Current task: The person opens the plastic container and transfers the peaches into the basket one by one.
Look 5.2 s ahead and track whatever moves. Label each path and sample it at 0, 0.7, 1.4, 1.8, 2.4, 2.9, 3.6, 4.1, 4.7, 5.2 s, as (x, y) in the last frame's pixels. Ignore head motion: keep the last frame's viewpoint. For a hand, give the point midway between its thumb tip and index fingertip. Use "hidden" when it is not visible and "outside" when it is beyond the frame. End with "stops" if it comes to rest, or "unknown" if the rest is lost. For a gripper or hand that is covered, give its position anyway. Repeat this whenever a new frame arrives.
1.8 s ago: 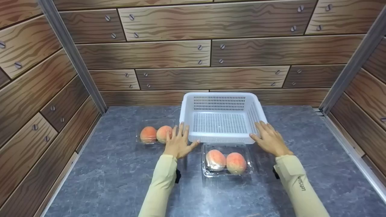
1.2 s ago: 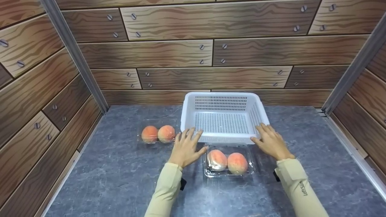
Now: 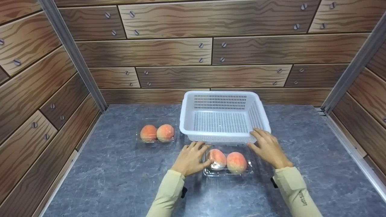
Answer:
left hand: (217, 154) (219, 160) (220, 166) (218, 163) (218, 163) (219, 162) stops
right hand: (253, 140) (240, 156) (239, 164) (238, 161) (240, 162) (240, 162) (241, 162) (241, 162) (241, 161) (240, 160)

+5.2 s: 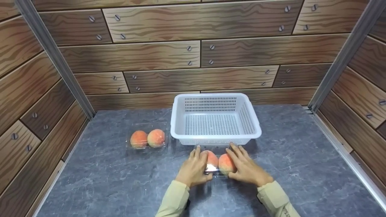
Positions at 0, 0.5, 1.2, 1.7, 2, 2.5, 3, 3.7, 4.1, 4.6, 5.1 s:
right hand: (232, 162) (233, 162) (232, 162) (233, 161) (234, 161) (234, 162) (234, 162) (235, 162) (238, 161) stops

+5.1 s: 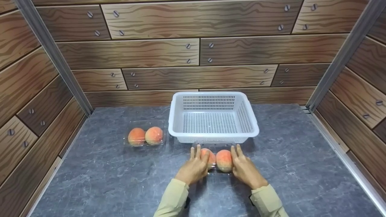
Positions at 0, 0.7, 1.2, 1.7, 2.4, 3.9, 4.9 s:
left hand: (211, 160) (212, 164) (210, 164) (210, 162) (210, 160) (200, 145) (199, 153)
right hand: (238, 158) (238, 158) (238, 158) (238, 158) (238, 155) (245, 148) (242, 154)

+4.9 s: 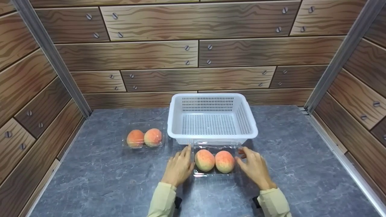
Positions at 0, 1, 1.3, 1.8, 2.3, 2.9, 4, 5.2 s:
left hand: (198, 155) (206, 165) (207, 165) (208, 164) (209, 164) (212, 164) (208, 165) (208, 165)
right hand: (241, 155) (229, 160) (228, 161) (228, 162) (228, 162) (226, 162) (230, 160) (234, 162)

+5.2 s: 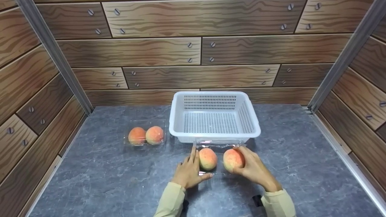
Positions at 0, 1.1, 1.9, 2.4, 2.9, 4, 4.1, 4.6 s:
orange-pink peach: (233, 160) (240, 160) (248, 159) (260, 156) (258, 145) (252, 125) (251, 124) (248, 122)
right hand: (236, 161) (243, 160) (248, 158) (262, 157) (260, 146) (255, 126) (254, 125) (250, 124)

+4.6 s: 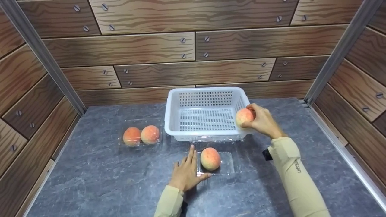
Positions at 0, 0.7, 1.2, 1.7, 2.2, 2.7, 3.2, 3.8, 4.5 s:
orange-pink peach: (245, 118) (241, 114) (239, 113) (235, 116) (233, 119) (231, 122) stops
right hand: (247, 120) (244, 115) (240, 114) (237, 117) (236, 121) (234, 124) stops

